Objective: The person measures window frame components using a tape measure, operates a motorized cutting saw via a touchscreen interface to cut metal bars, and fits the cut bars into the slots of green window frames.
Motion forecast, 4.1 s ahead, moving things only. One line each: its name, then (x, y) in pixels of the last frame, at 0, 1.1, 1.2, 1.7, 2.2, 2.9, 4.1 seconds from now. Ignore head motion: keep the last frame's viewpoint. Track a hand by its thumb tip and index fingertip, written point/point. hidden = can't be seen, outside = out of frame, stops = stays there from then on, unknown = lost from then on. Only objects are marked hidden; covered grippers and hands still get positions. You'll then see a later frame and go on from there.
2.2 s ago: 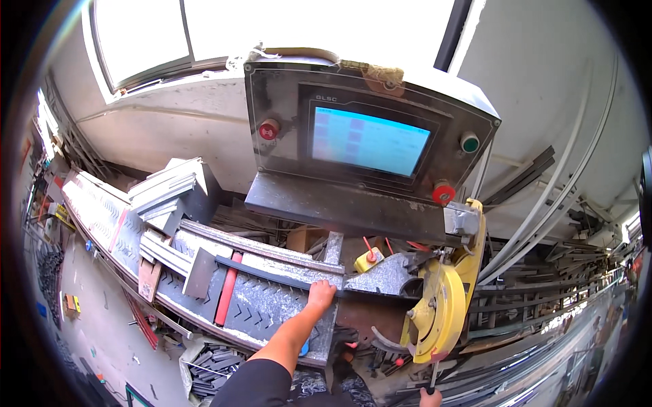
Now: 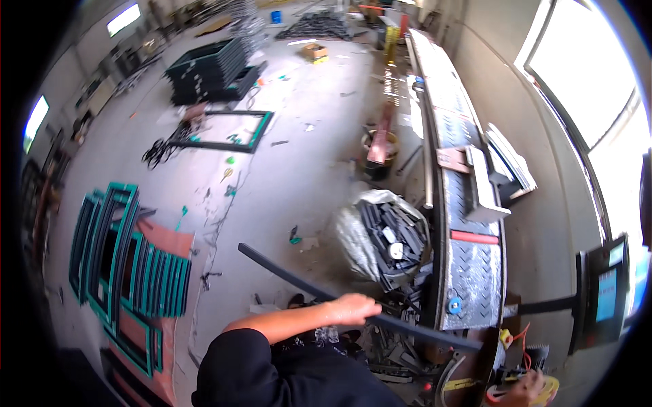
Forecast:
long black metal bar: (351, 309) (138, 213) (134, 214) (85, 263) (113, 256) (122, 270) (133, 270)
long black metal bar: (351, 313) (160, 217) (163, 208) (140, 138) (135, 244) (143, 256) (158, 256)
left hand: (368, 318)/(377, 311) (134, 206)/(137, 206) (122, 215)/(125, 215) (89, 255)/(87, 257) (114, 248)/(108, 244) (123, 267)/(121, 267) (133, 273)/(132, 275)
right hand: (536, 375)/(542, 371) (174, 197)/(179, 195) (173, 188)/(176, 184) (133, 148)/(136, 149) (120, 230)/(121, 232) (132, 221)/(129, 220) (141, 233)/(146, 231)

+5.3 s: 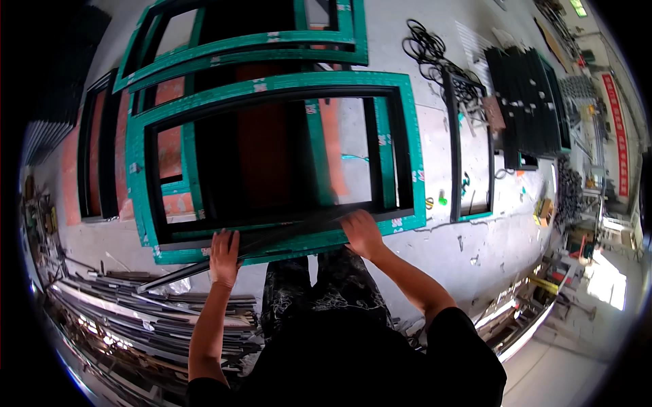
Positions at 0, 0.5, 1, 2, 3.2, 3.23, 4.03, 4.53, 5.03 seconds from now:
long black metal bar: (244, 252) (75, 180) (209, 120) (263, 102) (279, 103) (279, 103) (257, 92) stops
long black metal bar: (290, 228) (273, 232) (277, 236) (277, 236) (277, 236) (277, 236) (288, 230) hidden hidden
green rectangular window frame: (277, 165) (277, 165) (277, 165) (277, 165) (277, 165) (277, 165) (285, 159) (352, 158) (314, 154)
left hand: (241, 259)/(238, 233) (83, 191)/(72, 193) (150, 128)/(149, 113) (215, 111)/(222, 107) (212, 113)/(218, 112) (212, 113)/(218, 113) (325, 249)/(318, 214) (305, 220)/(309, 203) (331, 279)/(332, 265)
right hand: (347, 243)/(342, 220) (299, 240)/(295, 218) (346, 121)/(324, 114) (360, 96)/(356, 97) (362, 87)/(361, 93) (362, 87)/(361, 93) (348, 194)/(346, 193) (343, 335)/(342, 331) (337, 375)/(335, 371)

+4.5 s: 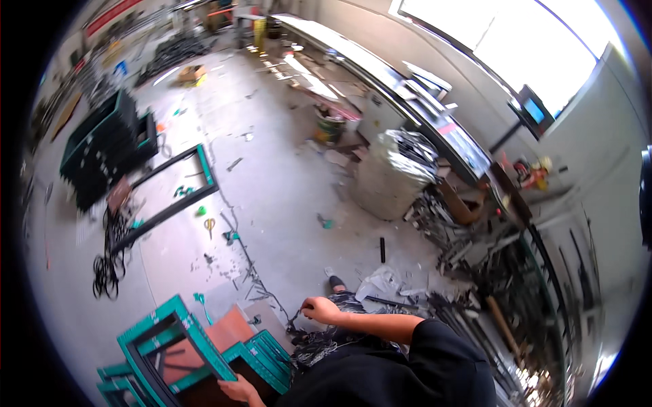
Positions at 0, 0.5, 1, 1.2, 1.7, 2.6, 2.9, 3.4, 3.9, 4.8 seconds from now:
long black metal bar: hidden hidden hidden hidden hidden hidden hidden (239, 398) (239, 398) (237, 371)
green rectangular window frame: (178, 361) (193, 387) outside outside outside outside outside outside outside (214, 393)
tape measure: hidden (423, 154) (423, 154) (423, 154) (423, 154) (435, 145) (387, 173) (354, 230) (284, 265) hidden
left hand: (233, 377)/(220, 381) (275, 327)/(264, 330) (306, 289)/(304, 292) (294, 265)/(292, 269) (331, 203)/(331, 207) (390, 220)/(390, 224) (375, 237)/(376, 241) (342, 335)/(343, 335) (279, 363)/(276, 367) (251, 368)/(240, 379)
right hand: (304, 311)/(304, 309) (380, 260)/(378, 261) (389, 240)/(388, 241) (390, 232)/(390, 234) (445, 175)/(444, 176) (429, 150)/(429, 149) (381, 174)/(376, 176) (343, 229)/(342, 235) (277, 270)/(281, 271) (221, 349)/(205, 359)

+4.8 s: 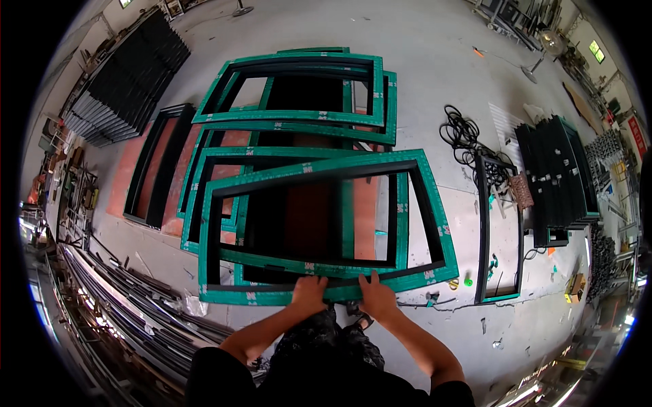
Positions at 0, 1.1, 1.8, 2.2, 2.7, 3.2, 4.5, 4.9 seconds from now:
long black metal bar: (314, 180) (316, 199) (429, 273) (430, 349) (443, 381) hidden (509, 340) (500, 348)
long black metal bar: (331, 282) (338, 309) (372, 331) (409, 374) (429, 396) hidden hidden hidden
green rectangular window frame: (324, 229) (327, 249) (403, 310) (422, 365) (445, 388) (489, 372) (503, 367) (503, 373)
tape measure: hidden hidden (452, 394) outside outside outside outside outside
left hand: (326, 304)/(323, 284) (207, 265)/(210, 279) (363, 215)/(363, 239) (506, 325)/(485, 332) (515, 382)/(501, 383) (539, 352)/(534, 361) (528, 358)/(521, 365) (509, 372)/(506, 377)
right hand: (362, 302)/(363, 276) (362, 313)/(371, 298) (426, 389)/(427, 382) outside outside outside outside outside/(511, 406)

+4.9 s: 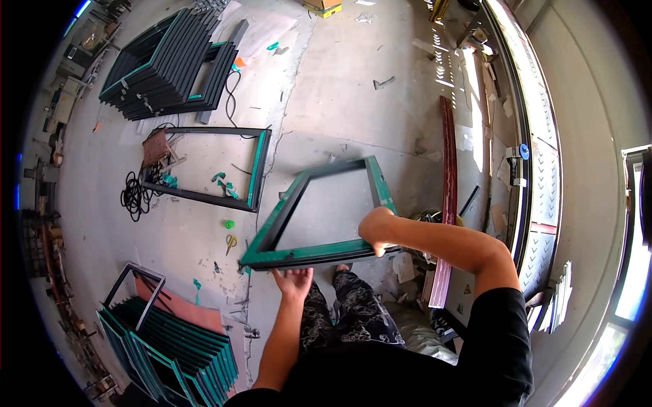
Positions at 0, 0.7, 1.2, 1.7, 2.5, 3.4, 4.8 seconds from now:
long black metal bar: (285, 214) hidden hidden hidden (313, 210) (313, 210) hidden
green rectangular window frame: (326, 214) (358, 207) (312, 206) (325, 209) (230, 300) stops
tape measure: (390, 247) hidden hidden hidden (314, 329) (292, 367) outside
left hand: (270, 265)/(291, 255) (317, 267)/(320, 268) (270, 273)/(275, 277) (251, 353)/(253, 353) (263, 351)/(266, 350) (276, 372)/(277, 364) outside
right hand: (380, 251)/(376, 242) (416, 280)/(414, 268) (325, 276)/(326, 274) (359, 274)/(360, 275) (300, 319)/(309, 318) (274, 356)/(281, 357) outside

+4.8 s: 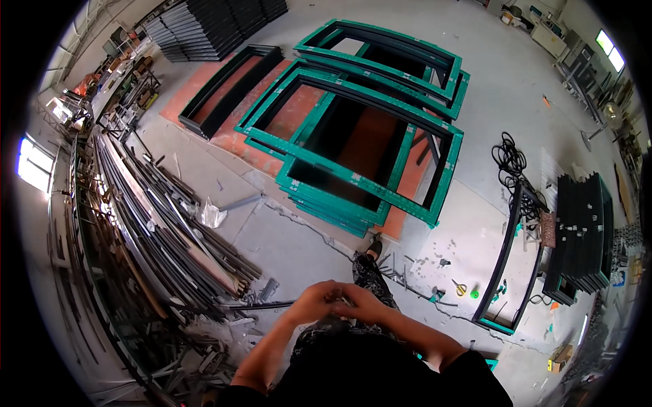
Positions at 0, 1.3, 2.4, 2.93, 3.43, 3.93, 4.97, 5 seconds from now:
tape measure: (341, 307) (370, 293) (393, 271) (391, 271) (392, 273) (394, 269) (397, 261) (397, 261)
left hand: (340, 306)/(338, 297) (392, 204)/(392, 197) (389, 203)/(388, 197) stops
right hand: (335, 309)/(330, 292) (385, 280)/(373, 283) (404, 258)/(394, 262) (403, 258)/(392, 263) (404, 259)/(393, 264) (407, 258)/(397, 262) (409, 255)/(403, 261) (409, 255)/(403, 261)

